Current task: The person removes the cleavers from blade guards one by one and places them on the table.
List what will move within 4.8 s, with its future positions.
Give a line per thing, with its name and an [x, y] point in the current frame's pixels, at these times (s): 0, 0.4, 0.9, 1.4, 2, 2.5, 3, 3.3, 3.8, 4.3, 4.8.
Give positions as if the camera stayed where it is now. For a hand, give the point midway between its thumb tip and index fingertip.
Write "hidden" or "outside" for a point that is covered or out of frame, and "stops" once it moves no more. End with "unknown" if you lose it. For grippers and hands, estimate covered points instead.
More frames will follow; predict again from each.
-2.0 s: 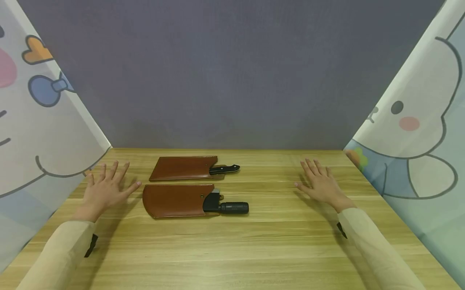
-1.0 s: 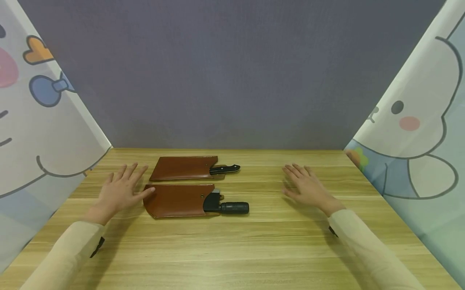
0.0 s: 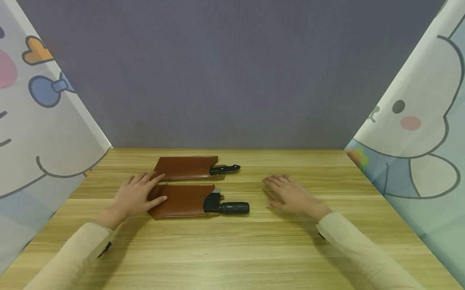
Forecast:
left hand: [160, 189] [166, 192] [177, 197] [184, 201] [190, 206] stops
right hand: [266, 194] [257, 200] [245, 206] [234, 210] [224, 214] stops

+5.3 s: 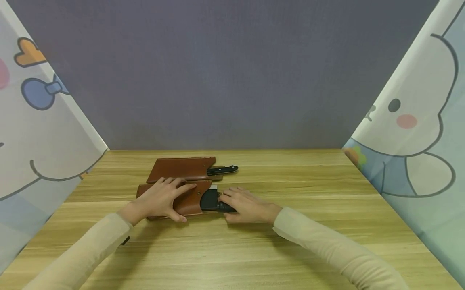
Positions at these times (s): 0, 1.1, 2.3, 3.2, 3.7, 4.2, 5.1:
black-bladed cleaver: [206, 201] [208, 200] [209, 200] [212, 199] [215, 199] [217, 200] [221, 200]
right hand: [218, 212] [221, 212] [223, 213] [227, 214] [230, 214] [232, 214] [238, 214]

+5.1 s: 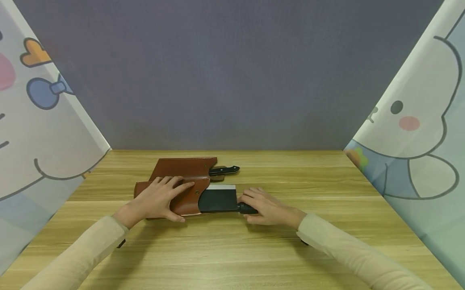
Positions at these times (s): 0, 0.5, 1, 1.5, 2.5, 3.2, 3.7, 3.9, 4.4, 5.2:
black-bladed cleaver: [223, 200] [227, 200] [230, 200] [235, 201] [243, 201] [247, 202] [254, 200] [257, 200] [264, 202] [268, 203]
right hand: [239, 214] [243, 214] [247, 214] [252, 215] [261, 215] [266, 216] [273, 214] [276, 215] [284, 215] [290, 217]

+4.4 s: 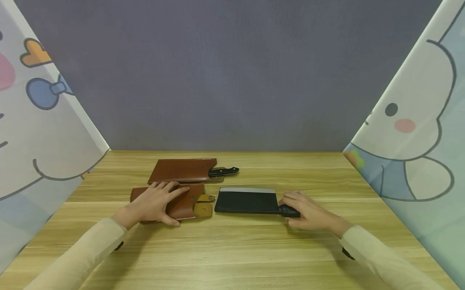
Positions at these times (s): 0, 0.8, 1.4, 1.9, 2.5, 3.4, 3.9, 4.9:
left hand: [181, 210] [184, 211] [185, 211] [185, 211] [185, 212] [184, 213] [185, 207] [183, 189]
right hand: [283, 217] [289, 218] [289, 217] [289, 216] [288, 215] [289, 216] [283, 207] [259, 193]

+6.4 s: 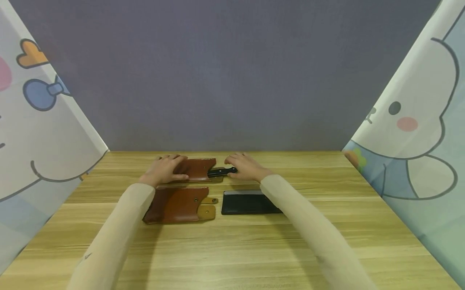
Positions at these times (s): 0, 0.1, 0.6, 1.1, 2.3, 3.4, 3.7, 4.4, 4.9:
left hand: [184, 169] [184, 168] [186, 170] [188, 174] stops
right hand: [225, 171] [224, 171] [220, 171] [220, 174] [219, 176] stops

